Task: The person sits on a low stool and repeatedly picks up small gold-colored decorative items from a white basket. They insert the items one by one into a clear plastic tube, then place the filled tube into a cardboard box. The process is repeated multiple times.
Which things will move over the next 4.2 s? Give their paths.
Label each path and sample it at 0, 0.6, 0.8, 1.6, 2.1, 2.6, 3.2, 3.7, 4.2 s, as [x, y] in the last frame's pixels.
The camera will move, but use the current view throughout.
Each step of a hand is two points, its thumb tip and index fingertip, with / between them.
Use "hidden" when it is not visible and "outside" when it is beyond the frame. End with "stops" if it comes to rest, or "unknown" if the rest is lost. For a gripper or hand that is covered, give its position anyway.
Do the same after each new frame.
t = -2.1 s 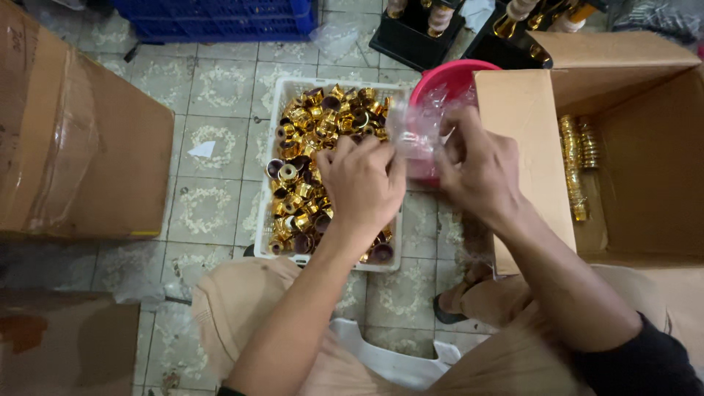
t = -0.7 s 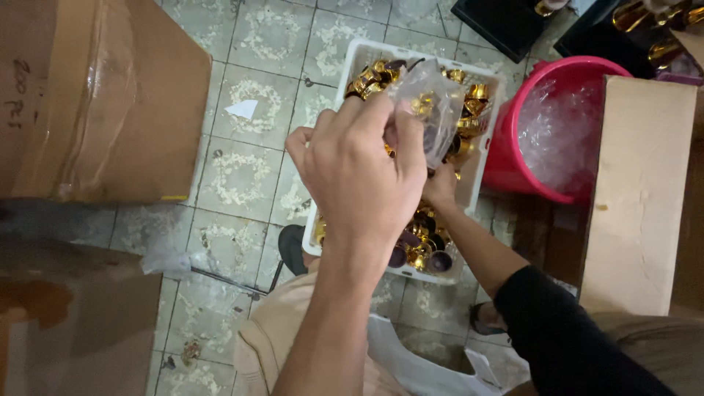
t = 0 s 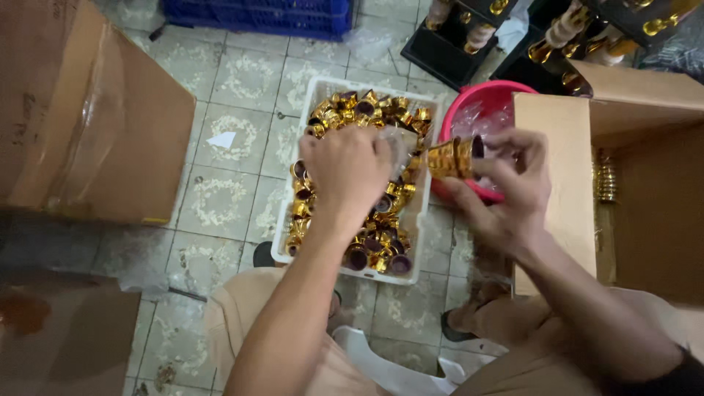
clear plastic sleeve: [396, 148] [446, 191] [453, 193] [480, 200] [483, 196] [494, 197] [481, 189] [481, 189] [444, 168]
stack of gold caps: [453, 157] [481, 177] [481, 186] [509, 179] [503, 192] [492, 198] [465, 194] [448, 192] [422, 178]
left hand: [377, 145]/[378, 156] [444, 180]/[441, 192] [448, 178]/[443, 196] [487, 226]/[489, 161] [505, 209]/[497, 175] [511, 218]/[505, 180] [493, 210]/[472, 170] [469, 204]/[464, 187] [442, 191]/[437, 172]
right hand: [450, 175]/[469, 163] [476, 199]/[482, 192] [480, 206]/[479, 195] [483, 202]/[499, 188] [485, 218]/[495, 199] [483, 228]/[490, 209] [504, 190]/[510, 185] [530, 179]/[533, 176] [544, 181]/[538, 153]

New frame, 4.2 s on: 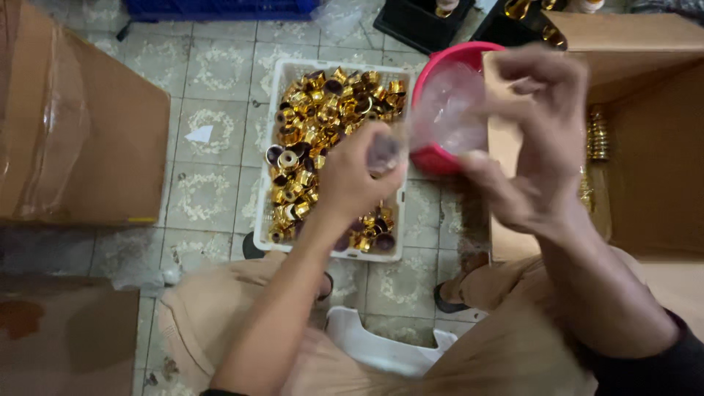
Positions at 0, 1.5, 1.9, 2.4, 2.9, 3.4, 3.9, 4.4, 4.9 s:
clear plastic sleeve: [401, 141] [362, 69] [393, 104] [415, 130] [431, 155] [441, 165] [453, 162] [456, 162] [462, 163]
stack of gold caps: [381, 153] [307, 110] [335, 122] [370, 142] [394, 159] [414, 177] [413, 180] [419, 189] [419, 194]
stack of gold caps: hidden hidden [535, 57] [511, 111] [496, 158] [484, 148] [442, 164] [440, 172] [440, 178]
left hand: [402, 164]/[395, 145] [328, 119]/[303, 87] [347, 131]/[333, 92] [376, 152]/[374, 111] [410, 173]/[408, 140] [445, 195]/[435, 149] [443, 199]/[436, 154] [452, 200]/[440, 166] [453, 206]/[444, 174]
right hand: [470, 142]/[468, 113] [379, 110]/[375, 94] [533, 92]/[614, 50] [518, 137]/[542, 112] [499, 195]/[510, 138] [476, 191]/[500, 160] [481, 168]/[493, 155] [486, 158]/[493, 154] [492, 152]/[499, 155]

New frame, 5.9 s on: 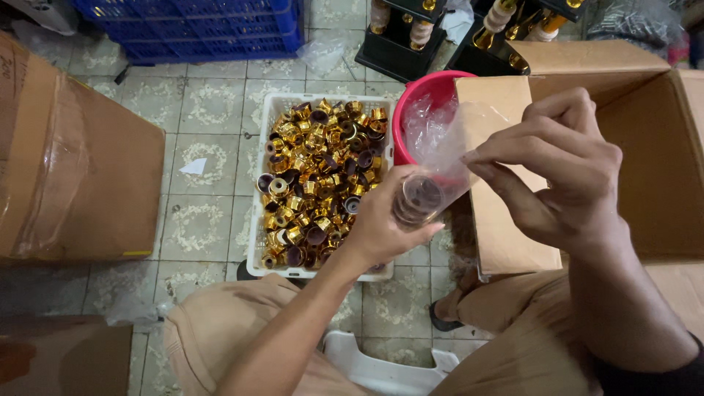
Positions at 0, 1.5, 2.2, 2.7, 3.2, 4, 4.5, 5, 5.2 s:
clear plastic sleeve: [442, 174] [244, 79] [282, 68] [362, 107] [393, 124] [411, 150] [416, 144] [422, 157] [416, 154]
stack of gold caps: [406, 212] [235, 121] [255, 120] hidden hidden hidden hidden hidden hidden
stack of gold caps: [420, 196] [235, 90] [262, 100] [323, 127] [355, 141] [383, 171] [388, 171] [391, 178] [386, 178]
stack of gold caps: hidden hidden hidden [483, 55] [457, 95] [421, 154] [409, 152] [415, 166] [403, 162]
left hand: [442, 230]/[425, 175] [265, 111]/[202, 89] [283, 118]/[226, 92] [325, 144]/[296, 110] [362, 157]/[340, 127] [406, 188]/[392, 156] stops
right hand: [465, 158]/[473, 162] [334, 180]/[337, 175] [340, 139]/[340, 122] [493, 78]/[519, 76] [463, 115]/[473, 100] [436, 176]/[432, 131] [440, 153]/[456, 138] [419, 209]/[409, 143] [413, 184]/[413, 98]

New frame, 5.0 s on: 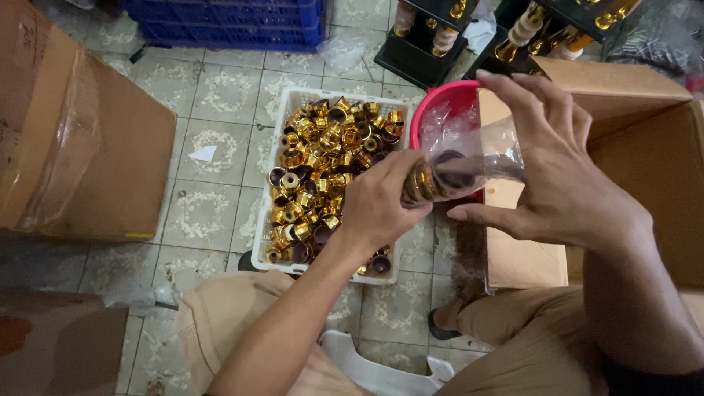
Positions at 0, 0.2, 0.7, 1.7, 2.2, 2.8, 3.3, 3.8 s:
clear plastic sleeve: [456, 165] [451, 162] [435, 154] [315, 78] [350, 55] [381, 116] [401, 157] [398, 205]
stack of gold caps: [418, 183] [414, 183] [402, 176] [299, 89] [331, 80] [342, 139] [366, 181] [366, 212]
stack of gold caps: [444, 173] [434, 168] [417, 163] [315, 70] [346, 56] [362, 126] [384, 167] [383, 201]
stack of gold caps: hidden hidden hidden hidden hidden [433, 127] [502, 134] [446, 193]
left hand: [433, 198]/[424, 155] [436, 194]/[424, 159] [428, 187]/[412, 152] [326, 101]/[272, 68] [356, 105]/[296, 63] [356, 143]/[343, 123] [381, 195]/[370, 170] [382, 221]/[372, 203]
right hand: [454, 218]/[449, 150] [449, 192]/[459, 105] [454, 185]/[453, 159] [385, 165]/[384, 156] [368, 168]/[365, 156] [428, 132]/[434, 115] [508, 154]/[528, 137] [447, 219]/[450, 207]

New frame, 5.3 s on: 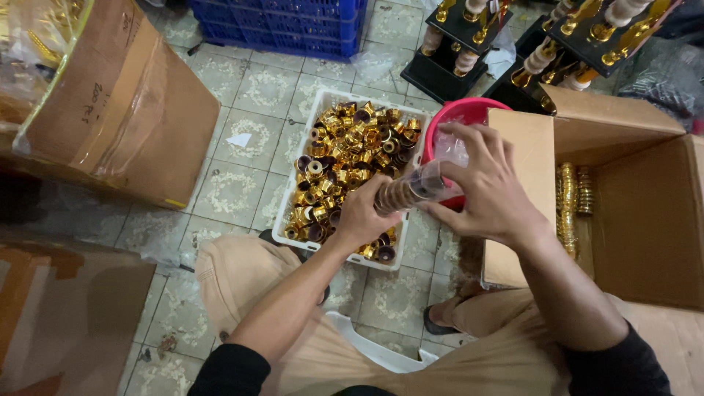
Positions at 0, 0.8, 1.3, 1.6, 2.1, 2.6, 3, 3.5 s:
clear plastic sleeve: [416, 187] [409, 187] [376, 143] [346, 152] [351, 157] [364, 154] [376, 142] [411, 158]
stack of gold caps: [386, 199] [388, 201] [354, 168] hidden hidden hidden hidden hidden
stack of gold caps: [403, 192] [399, 193] [364, 156] [341, 165] [349, 161] [358, 158] [365, 155] [399, 166]
stack of gold caps: [427, 179] [413, 181] [376, 144] [346, 153] [351, 159] [363, 156] [377, 143] [416, 156]
stack of gold caps: hidden hidden hidden hidden hidden hidden [416, 141] [458, 120]
left hand: [400, 214]/[394, 191] [402, 210]/[398, 184] [378, 173]/[364, 154] [359, 175]/[344, 153] [364, 177]/[348, 154] [370, 173]/[356, 154] [379, 166]/[365, 151] [405, 183]/[396, 161]
right hand: [419, 209]/[433, 180] [407, 200]/[431, 197] [452, 114]/[439, 116] [380, 195]/[383, 189] [381, 172]/[383, 153] [375, 163]/[384, 159] [407, 152]/[412, 144] [462, 131]/[475, 128]

